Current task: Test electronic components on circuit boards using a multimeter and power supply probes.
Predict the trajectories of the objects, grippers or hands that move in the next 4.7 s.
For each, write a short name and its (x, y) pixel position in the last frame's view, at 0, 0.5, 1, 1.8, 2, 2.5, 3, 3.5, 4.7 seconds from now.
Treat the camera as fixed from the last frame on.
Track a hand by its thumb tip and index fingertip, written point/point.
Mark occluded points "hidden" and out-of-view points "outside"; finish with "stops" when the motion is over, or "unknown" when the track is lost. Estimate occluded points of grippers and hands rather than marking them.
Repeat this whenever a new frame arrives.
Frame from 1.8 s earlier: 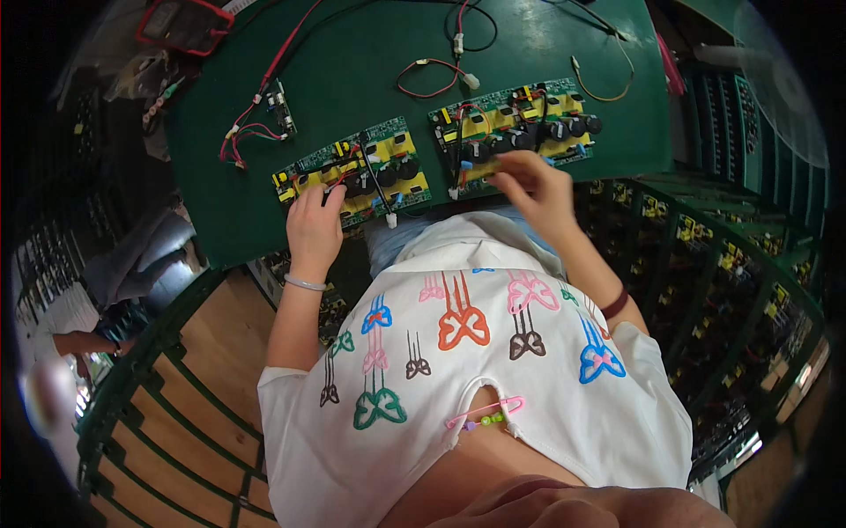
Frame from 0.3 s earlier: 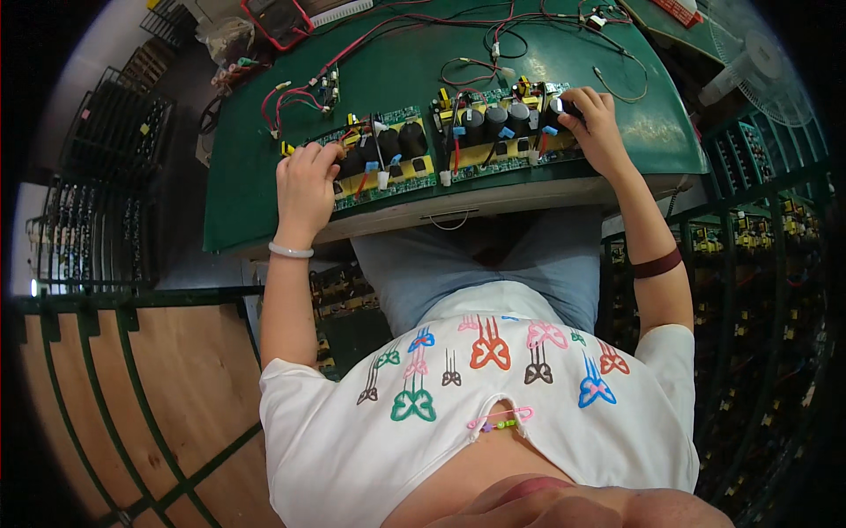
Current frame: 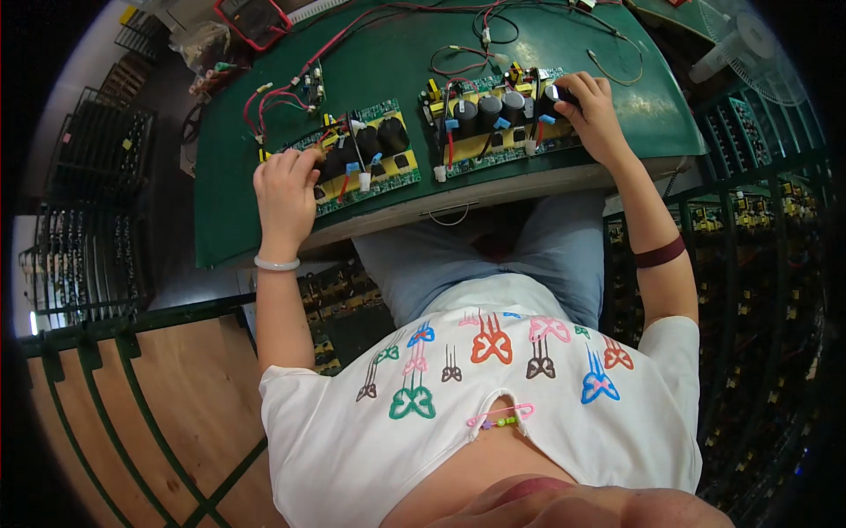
gray drawer with wire handle: (447, 209) (447, 209) (448, 207) (444, 210) (443, 214) (454, 248) (457, 277) (455, 272) (453, 223)
left hand: (313, 170)/(318, 155) (425, 234)/(432, 237) (447, 224)/(452, 236) (438, 227)/(446, 232) (429, 225)/(437, 231) (442, 271)/(450, 279) (451, 287)/(456, 295) (399, 292)/(406, 275) (364, 238)/(365, 238)
right hand: (555, 102)/(555, 83) (550, 108)/(550, 86) (679, 151)/(675, 120) (607, 213)/(624, 189) (580, 232)/(597, 213) (509, 248)/(500, 235) (474, 243)/(466, 227) (460, 235)/(460, 221) (525, 223)/(538, 200)

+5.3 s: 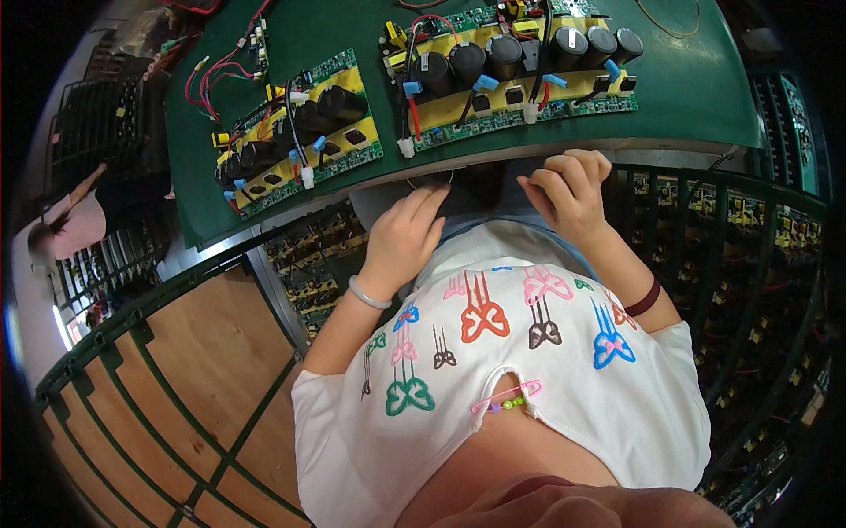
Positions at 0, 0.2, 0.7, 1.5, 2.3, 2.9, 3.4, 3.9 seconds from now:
thin yellow probe wire: (678, 34) (678, 34) (678, 34) (678, 34) (678, 34) (681, 13) hidden hidden
left hand: (445, 226)/(449, 196) (428, 207)/(432, 189) (451, 197)/(453, 190) (479, 207)/(494, 191) (450, 87)/(469, 38) (458, 72)/(467, 40) (674, 341)/(687, 290) (676, 442)/(685, 418)
right hand: (526, 180)/(536, 179) (519, 180)/(528, 177) (517, 188)/(525, 184) (680, 417)/(713, 378) (620, 60)/(625, 31) (638, 10)/(644, 3) outside outside

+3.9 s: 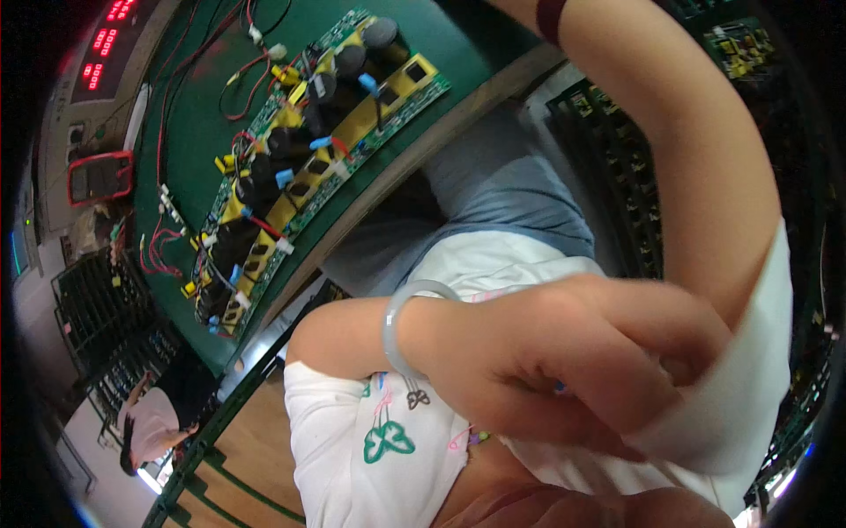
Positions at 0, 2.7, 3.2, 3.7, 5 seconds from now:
left hand: (597, 471)/(640, 415) (550, 336)/(599, 344) (566, 337)/(612, 336) (569, 337)/(626, 315) (238, 172)/(240, 146)

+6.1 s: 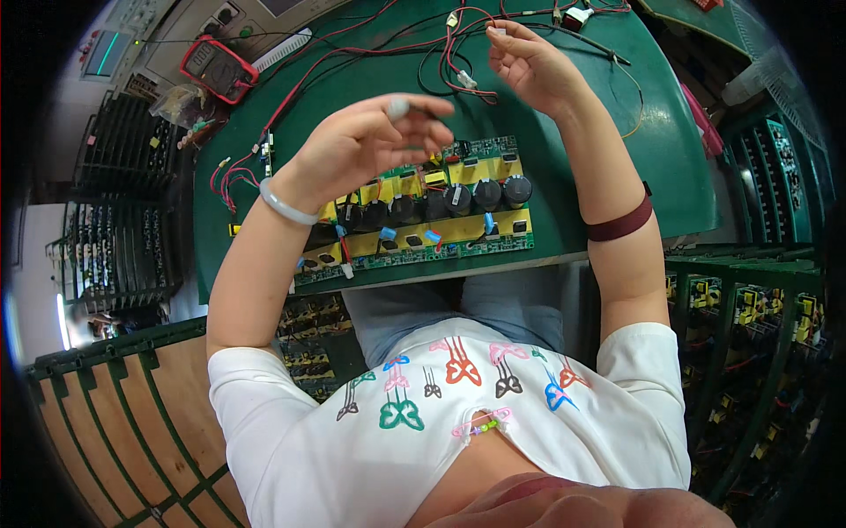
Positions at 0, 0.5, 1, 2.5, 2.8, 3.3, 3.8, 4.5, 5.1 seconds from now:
red and black cable with white connector: (486, 33) (476, 33) (474, 29) (474, 34) (474, 35) (470, 36) (472, 39) (470, 40) (488, 41)
left hand: (415, 118)/(450, 110) (453, 76)/(467, 70) (464, 53)/(471, 62) (471, 59)/(461, 88) (471, 58)/(460, 90) (465, 57)/(456, 88) (465, 59)/(456, 88) (430, 58)/(444, 70) (238, 230)/(247, 223)
right hand: (495, 28)/(487, 25) (493, 29)/(481, 35) (505, 26)/(476, 16) (490, 29)/(482, 24) (493, 28)/(484, 24) (489, 32)/(481, 26) (487, 34)/(479, 29) (484, 38)/(473, 32) (514, 43)/(523, 36)

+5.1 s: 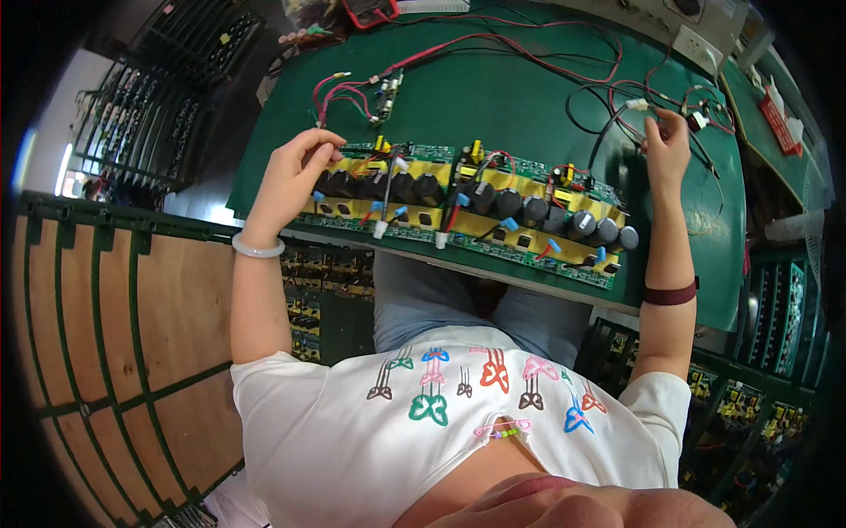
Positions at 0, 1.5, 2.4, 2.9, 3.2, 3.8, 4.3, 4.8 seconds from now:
thin yellow probe wire: (714, 214) (708, 228) (706, 233) (707, 229) (706, 228) (707, 224) stops
small test module with pink wires: (364, 99) (364, 99) (423, 89) (416, 111) (417, 116) (422, 116) stops
left hand: (334, 146)/(344, 144) (308, 91)/(304, 96) (528, 115)/(536, 112) (534, 159)/(538, 155) (542, 169)/(548, 167) (539, 176)/(547, 175) (545, 176)/(548, 171) (548, 176)/(550, 171)
right hand: (645, 115)/(652, 112) (653, 201)/(656, 199) (645, 205)/(649, 201) stops

